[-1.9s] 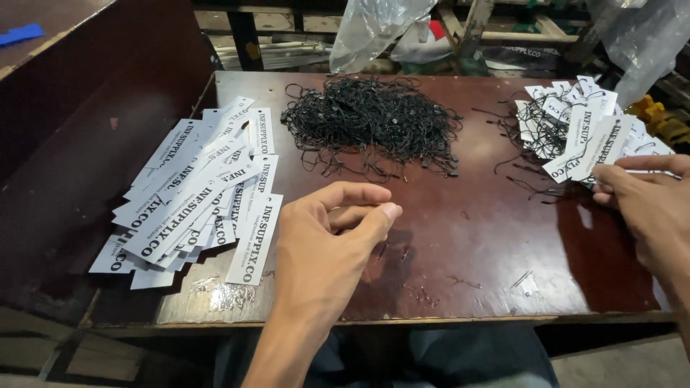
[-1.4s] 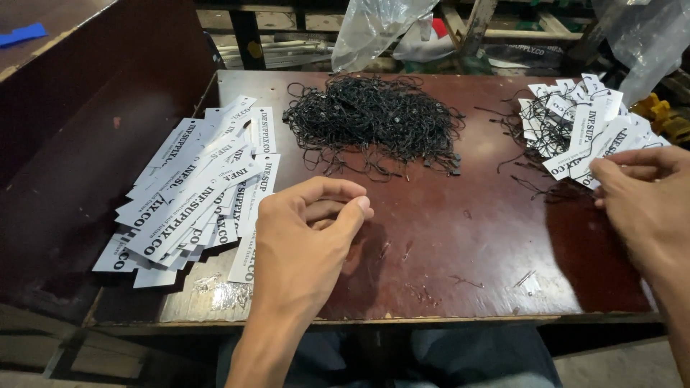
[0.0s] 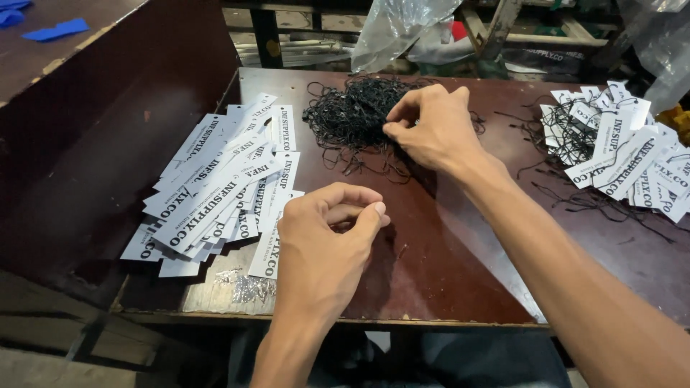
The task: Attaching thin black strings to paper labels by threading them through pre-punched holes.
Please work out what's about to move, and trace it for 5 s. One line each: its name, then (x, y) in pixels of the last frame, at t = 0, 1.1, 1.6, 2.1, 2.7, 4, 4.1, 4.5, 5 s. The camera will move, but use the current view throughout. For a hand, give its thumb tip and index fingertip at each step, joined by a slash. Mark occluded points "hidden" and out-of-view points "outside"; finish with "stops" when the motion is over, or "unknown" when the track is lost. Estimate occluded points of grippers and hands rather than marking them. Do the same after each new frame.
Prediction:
thin black string: hidden (413, 95) (382, 155) (364, 151) (354, 156) (322, 190) (319, 190) (349, 183) (398, 172)
left hand: (373, 210)/(386, 213) (378, 207)/(388, 212) (376, 123)/(399, 169) (360, 128)/(374, 136) (357, 148)/(356, 138) (334, 141)/(353, 146) (333, 148)/(345, 145) (346, 165)/(353, 156) (396, 205)/(415, 198)
right hand: (389, 123)/(388, 131) (411, 84)/(414, 85) (385, 156)/(379, 160) (373, 143)/(361, 130) (372, 146)/(373, 134) (362, 143)/(370, 112) (369, 141)/(375, 108) (365, 178)/(360, 199) (387, 144)/(378, 149)

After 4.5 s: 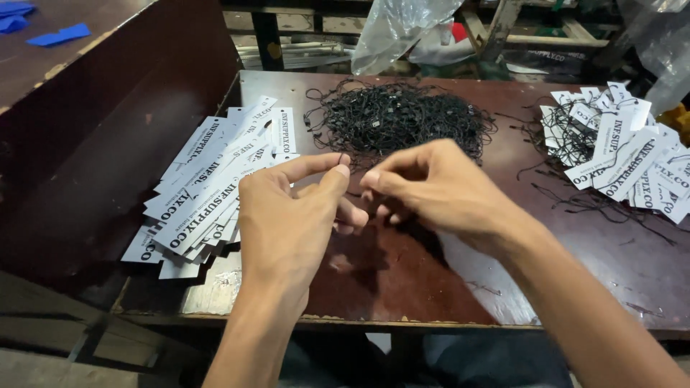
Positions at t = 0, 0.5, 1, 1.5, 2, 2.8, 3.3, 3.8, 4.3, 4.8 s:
white printed paper label: (204, 212) (204, 212) (204, 212) (217, 197) (216, 184) (360, 184) (365, 177) (386, 223) (400, 226) (397, 203)
thin black string: (347, 185) (396, 175) (463, 140) (457, 147) (408, 185) (395, 195) (386, 176) (388, 181) (383, 184) (367, 174)
left hand: (343, 168)/(352, 159) (393, 207)/(413, 200) (375, 218)/(367, 193) (240, 206)/(209, 168) (234, 186)/(218, 148) (376, 182)/(401, 175) (385, 176)/(380, 153) (393, 172)/(393, 158) (388, 173)/(391, 170) (370, 164)/(376, 162)
right hand: (363, 180)/(359, 202) (385, 146)/(376, 152) (464, 98)/(449, 99) (444, 114)/(435, 114) (396, 155)/(396, 153) (375, 173)/(374, 182) (386, 161)/(371, 166) (380, 175)/(364, 191) (377, 177)/(363, 194) (390, 174)/(378, 171)

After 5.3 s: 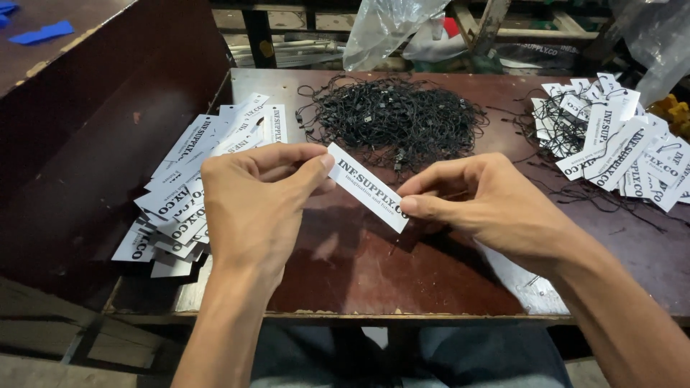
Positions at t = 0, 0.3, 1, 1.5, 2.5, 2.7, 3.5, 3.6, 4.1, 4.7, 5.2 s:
white printed paper label: (368, 188) (373, 179) (386, 176) (398, 160) (410, 130) (414, 125) (586, 112) (628, 122) (622, 155) stops
thin black string: (331, 164) (327, 159) (307, 139) (305, 130) (436, 196) (439, 199) (563, 159) (571, 156) (598, 148) (593, 145) (593, 145)
left hand: (334, 154)/(335, 153) (322, 151)/(318, 146) (280, 139)/(273, 139) (278, 134)/(270, 133) (444, 240)/(448, 244) (445, 246)/(454, 253) (420, 236)/(420, 228) (420, 236)/(420, 228) (397, 219)/(405, 218) (356, 212)/(362, 202) (354, 213)/(360, 202)
right hand: (401, 206)/(393, 211) (413, 199)/(401, 203) (422, 197)/(413, 203) (429, 183)/(423, 188) (428, 154)/(424, 154) (435, 149)/(433, 152) (593, 135)/(599, 140) (633, 150)/(639, 144) (648, 160)/(652, 158) (442, 153)/(444, 150) (406, 144)/(415, 141)

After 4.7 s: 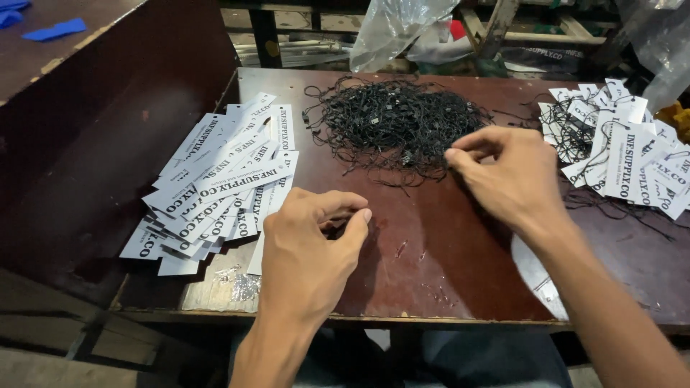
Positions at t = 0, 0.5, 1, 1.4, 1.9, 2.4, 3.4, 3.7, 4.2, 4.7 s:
thin black string: hidden hidden (410, 147) (427, 128) (372, 174) (367, 202) (334, 192) (358, 183) (418, 151) (442, 150)
left hand: (364, 214)/(370, 204) (362, 214)/(367, 204) (362, 215)/(368, 203) (363, 215)/(370, 205) (360, 137)/(396, 165) (381, 177)/(377, 157) (342, 142)/(329, 127) (365, 154)/(352, 130) (384, 191)/(385, 176) (344, 179)/(343, 161)
right hand: (449, 156)/(452, 153) (413, 147)/(422, 143) (410, 134)/(412, 137) (430, 108)/(423, 103) (383, 159)/(368, 151) (377, 177)/(368, 172) (351, 205)/(350, 198) (377, 137)/(352, 161) (426, 115)/(415, 119) (443, 104)/(436, 108)

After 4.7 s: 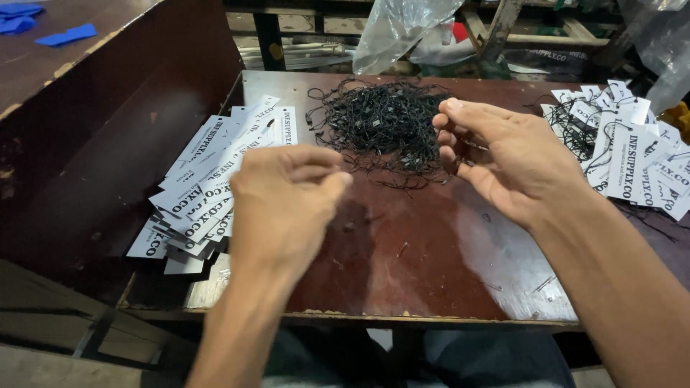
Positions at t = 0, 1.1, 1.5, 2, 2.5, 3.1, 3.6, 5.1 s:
white printed paper label: (219, 189) (279, 173) (336, 169) (368, 166) (371, 196) (395, 210) (380, 189) (379, 154)
thin black string: (444, 151) (393, 210) (388, 200) (387, 192) (393, 186) (372, 190) (354, 188) (357, 153)
left hand: (347, 180)/(346, 162) (269, 159)/(276, 162) (329, 157)/(342, 157) (368, 166)/(380, 178) (383, 167)/(392, 167) (384, 164)/(384, 169) (361, 146)/(361, 138) (329, 131)/(335, 130)
right hand: (445, 106)/(438, 110) (400, 169)/(399, 177) (378, 158)/(378, 167) (378, 158)/(375, 165) (380, 148)/(371, 167) (378, 157)/(368, 181) (389, 170)/(381, 168) (399, 179)/(395, 180)

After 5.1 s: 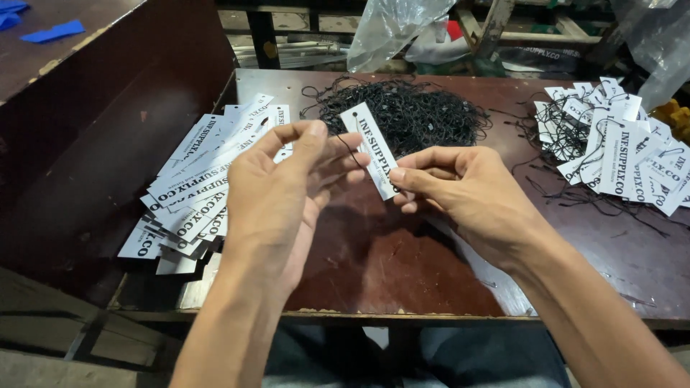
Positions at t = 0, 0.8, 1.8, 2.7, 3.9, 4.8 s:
white printed paper label: (372, 151) (383, 130) (597, 132) (631, 157) (629, 163) (629, 163)
thin black string: (350, 151) (387, 185) hidden hidden hidden hidden
thin black string: hidden hidden hidden hidden (436, 139) (419, 160)
left hand: (322, 129)/(328, 127) (370, 170)/(370, 174) (412, 198)/(412, 196) (372, 194)/(380, 204) (368, 203)/(376, 200) (424, 180)/(408, 134)
right hand: (393, 177)/(389, 178) (398, 160)/(399, 159) (587, 154)/(610, 150) (619, 177)/(623, 188) (433, 132)/(436, 128) (426, 141)/(423, 127)

